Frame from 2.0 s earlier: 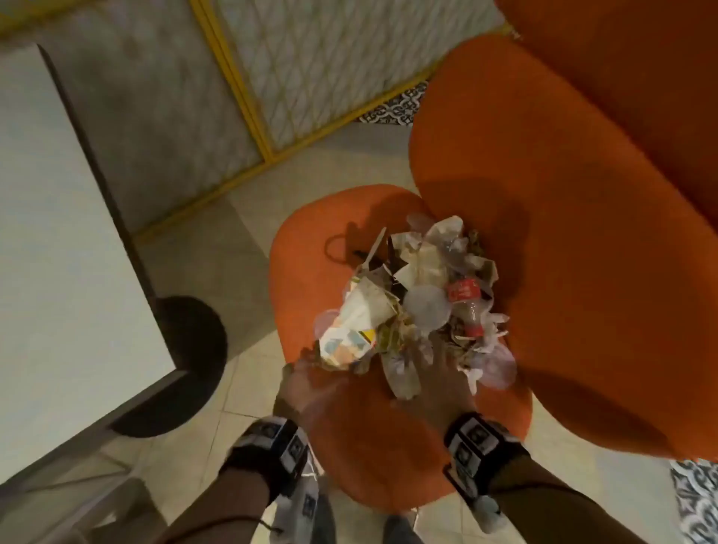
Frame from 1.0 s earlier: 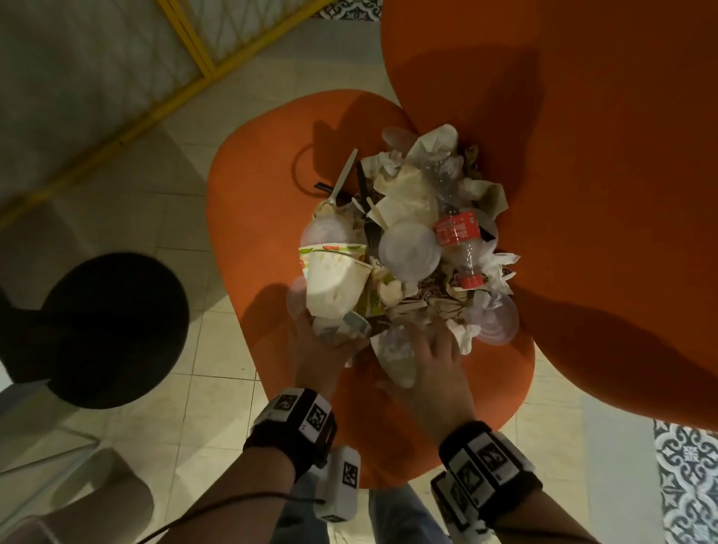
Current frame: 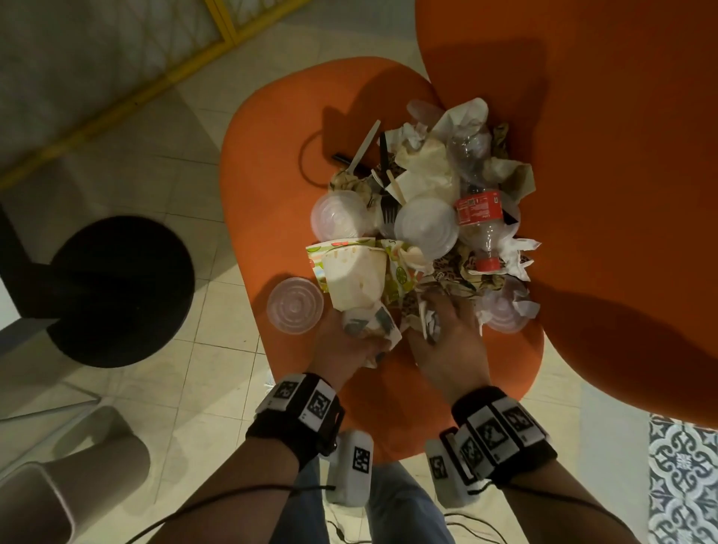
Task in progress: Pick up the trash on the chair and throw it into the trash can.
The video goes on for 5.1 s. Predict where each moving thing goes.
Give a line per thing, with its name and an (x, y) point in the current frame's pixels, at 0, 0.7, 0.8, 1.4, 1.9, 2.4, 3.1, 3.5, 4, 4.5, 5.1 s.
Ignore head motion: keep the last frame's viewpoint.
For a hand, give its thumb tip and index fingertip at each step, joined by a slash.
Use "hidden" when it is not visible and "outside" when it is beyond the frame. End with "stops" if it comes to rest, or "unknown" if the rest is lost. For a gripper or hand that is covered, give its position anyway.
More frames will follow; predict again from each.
paper cup with blue and orange pattern: (372, 325) (363, 387) (348, 397) outside outside outside hidden hidden hidden hidden hidden
crushed paper cup with wrapper: (429, 320) (399, 334) (382, 336) (41, 480) outside outside hidden hidden hidden hidden hidden
flattened white cup with fruit-print rim: (351, 273) (351, 273) (351, 273) (351, 273) (351, 273) (351, 273) (351, 273) (348, 284) (341, 307) (337, 322) (308, 323)
crushed fruit-print paper cup: (402, 269) (402, 269) (402, 269) (402, 269) (402, 269) (402, 269) (402, 269) (393, 279) (427, 317) (399, 335) (367, 306)
left hand: (390, 344)/(371, 309) (374, 400)/(367, 340) (364, 417)/(353, 351) outside/(17, 536) outside outside (241, 340)/(233, 338) (365, 292)/(305, 264) (351, 303)/(326, 291) (353, 319)/(323, 301) (317, 316)/(291, 312)
right hand: (409, 329)/(423, 294) (370, 356)/(384, 307) (344, 359)/(364, 307) (20, 515)/(10, 491) outside outside (334, 328)/(369, 291) (398, 289)/(429, 254) (434, 324)/(456, 305) (399, 346)/(428, 323) (365, 316)/(374, 279)

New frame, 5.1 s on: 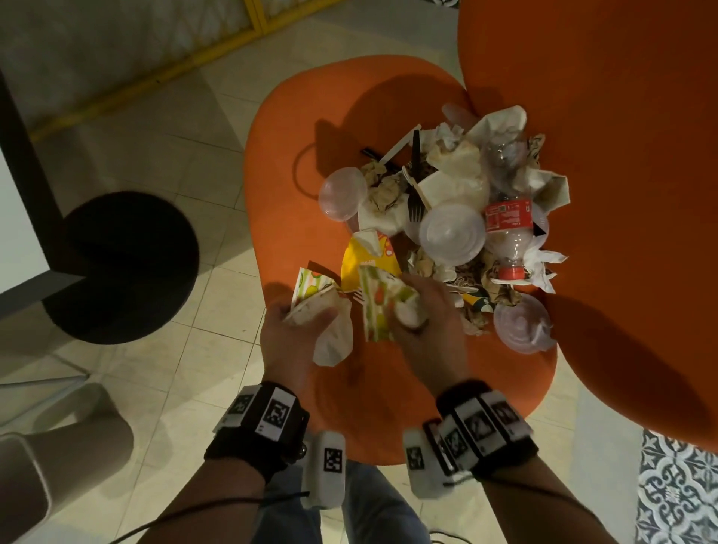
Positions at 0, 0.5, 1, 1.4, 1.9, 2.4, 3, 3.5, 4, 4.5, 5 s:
flattened white cup with fruit-print rim: (322, 315) (304, 316) (219, 352) outside outside outside hidden hidden hidden hidden hidden
crushed fruit-print paper cup: (388, 303) (364, 266) (262, 307) outside outside hidden hidden hidden hidden hidden hidden
yellow paper carton: (367, 258) (344, 277) (238, 314) outside outside outside hidden hidden hidden hidden hidden
clear round plastic lid: (522, 323) (522, 323) (522, 323) (522, 323) (522, 323) (522, 323) (522, 323) (515, 311) (507, 317) (520, 306) (481, 261)
left hand: (334, 308)/(307, 301) (314, 310)/(285, 307) (225, 351)/(208, 349) outside outside outside (212, 369)/(214, 363) (433, 350)/(437, 285) (447, 340)/(434, 278) (436, 329)/(438, 277) (411, 335)/(393, 329)
right hand: (386, 312)/(398, 275) (365, 264)/(382, 229) (271, 307)/(277, 285) outside/(11, 429) outside outside (267, 346)/(279, 328) (500, 326)/(551, 295) (523, 345)/(519, 304) (519, 304)/(527, 294) (481, 262)/(513, 235)

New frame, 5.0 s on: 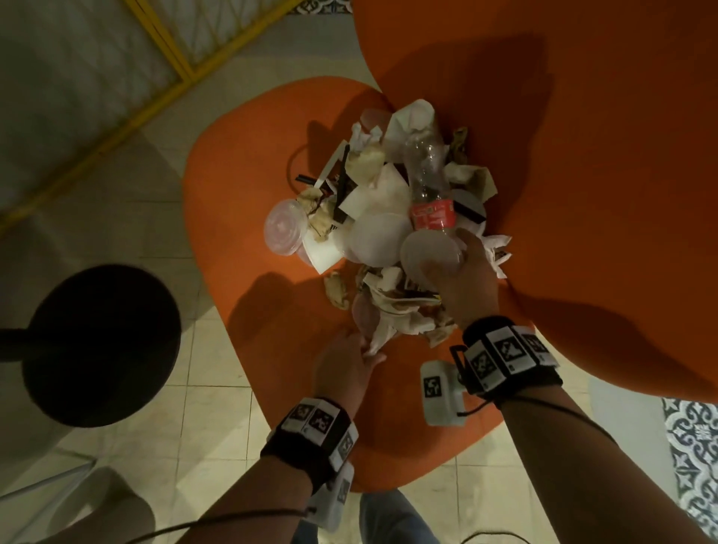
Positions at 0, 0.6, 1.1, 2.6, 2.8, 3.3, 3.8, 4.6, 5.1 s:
clear round plastic lid: (432, 259) (448, 264) (448, 298) (296, 362) (205, 496) outside outside outside hidden
clear bottle with red label: (432, 214) (457, 216) (456, 251) (269, 309) (178, 447) outside outside stops
crumpled napkins with white plastic fork: (395, 314) (387, 305) (389, 315) (233, 427) (109, 534) outside hidden hidden hidden
translucent white plastic lid: (380, 239) (380, 239) (380, 239) (380, 239) (380, 239) (380, 239) (380, 239) (380, 239) (360, 277)
left hand: (383, 349)/(366, 347) (398, 284)/(345, 278) (405, 301)/(344, 294) (204, 422)/(211, 406) outside/(79, 538) outside outside (136, 454)/(147, 455) (373, 290)/(338, 277)
right hand: (429, 262)/(455, 227) (441, 268)/(474, 236) (441, 307)/(474, 267) (238, 410)/(253, 364) outside/(137, 504) outside outside (210, 423)/(208, 411) (448, 274)/(497, 225)

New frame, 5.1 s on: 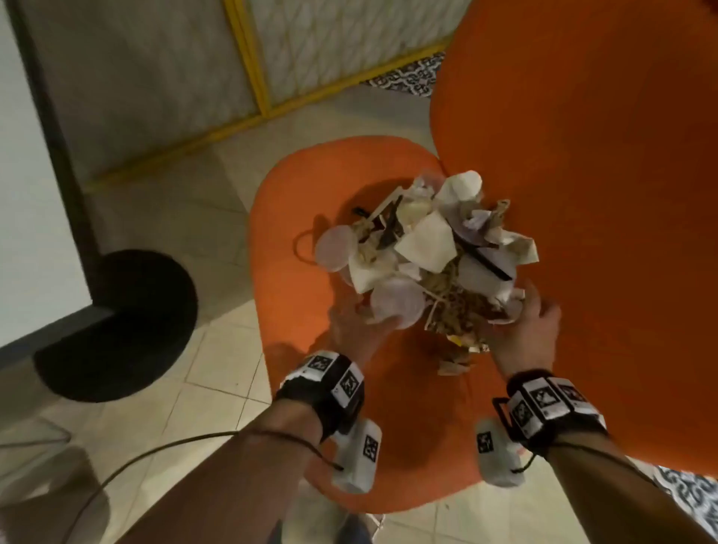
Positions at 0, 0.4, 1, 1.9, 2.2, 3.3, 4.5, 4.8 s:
translucent white plastic lid: (397, 302) (407, 310) (401, 333) (387, 301) (381, 316) (206, 429) outside hidden
flattened white paper cup: (370, 270) (370, 270) (370, 270) (364, 264) (377, 277) (143, 398) outside outside
leopard-print cup with brown paper: (460, 315) (458, 313) (459, 313) (465, 341) (471, 339) (283, 387) outside outside
left hand: (411, 312)/(377, 298) (424, 300)/(386, 290) (417, 314)/(411, 316) (401, 279)/(366, 277) (397, 299)/(376, 293) (201, 415)/(183, 405) outside outside
right hand: (475, 317)/(525, 284) (467, 283)/(517, 303) (451, 305)/(516, 300) (456, 334)/(503, 324) (462, 335)/(514, 323) (264, 407)/(315, 345) outside outside

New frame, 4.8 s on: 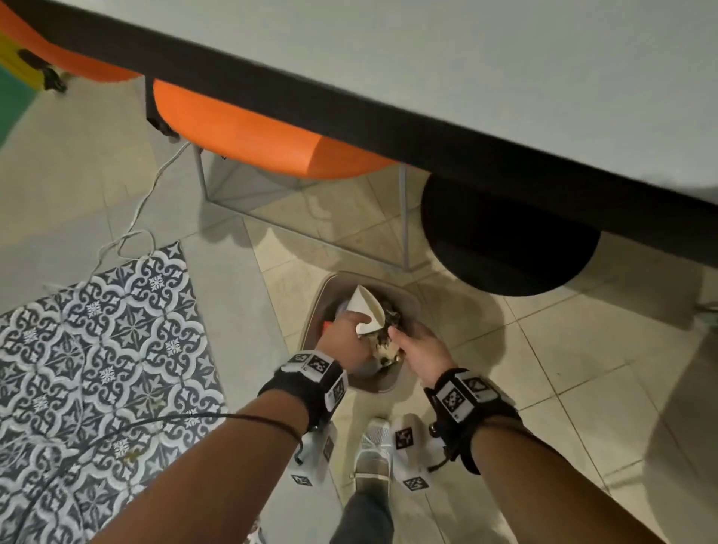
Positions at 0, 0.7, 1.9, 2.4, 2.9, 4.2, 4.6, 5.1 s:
left hand: (366, 343)/(369, 324) outside outside outside outside outside outside outside
right hand: (389, 327)/(396, 327) outside outside outside outside outside outside outside

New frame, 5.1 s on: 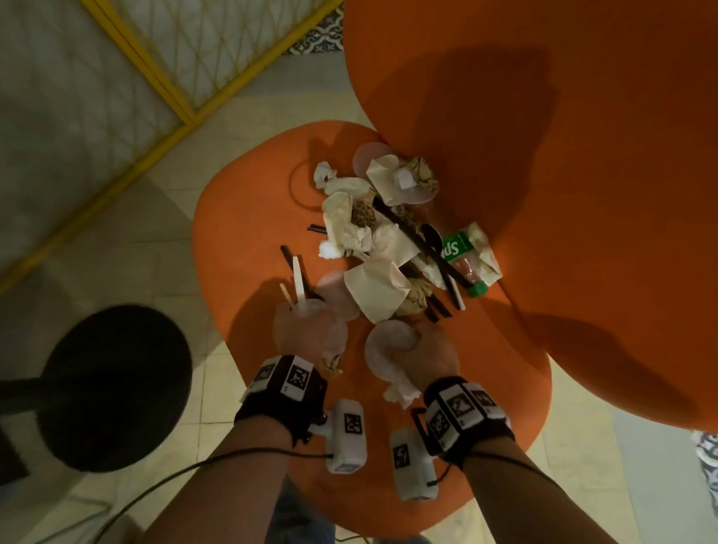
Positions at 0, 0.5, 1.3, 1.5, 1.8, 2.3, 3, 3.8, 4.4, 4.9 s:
pinkish clear plastic lid: (315, 330) (304, 375) outside outside outside hidden hidden hidden hidden hidden
large translucent plastic lid: (393, 349) (370, 374) outside outside outside outside hidden hidden hidden hidden
torn white tissue: (401, 391) (384, 427) outside outside outside outside hidden hidden hidden hidden
thin wooden stick: (286, 295) (259, 347) hidden hidden hidden hidden hidden hidden hidden hidden
white plastic utensil: (298, 279) (274, 320) outside outside hidden hidden hidden hidden hidden hidden
black plastic fork: (294, 266) (294, 266) (294, 266) (294, 266) (294, 266) (294, 266) (294, 266) (306, 278) (289, 266) (308, 261)
clear bottle with green label: (454, 247) (454, 247) (454, 247) (454, 247) (454, 247) (454, 247) (454, 247) (438, 237) (441, 241) (478, 283)
long black straw: (421, 242) (421, 242) (421, 242) (421, 242) (421, 242) (421, 242) (421, 242) (408, 230) (413, 243) (448, 258)
left hand: (330, 307)/(301, 306) (310, 343)/(285, 350) outside outside outside outside (275, 408)/(277, 417) (328, 324)/(325, 288) (334, 272)/(333, 273) (361, 296)/(342, 293)
right hand: (390, 344)/(402, 328) (372, 371)/(388, 356) outside outside outside outside (385, 333)/(389, 315) (419, 270)/(460, 232) (415, 282)/(459, 252) (445, 308)/(483, 293)

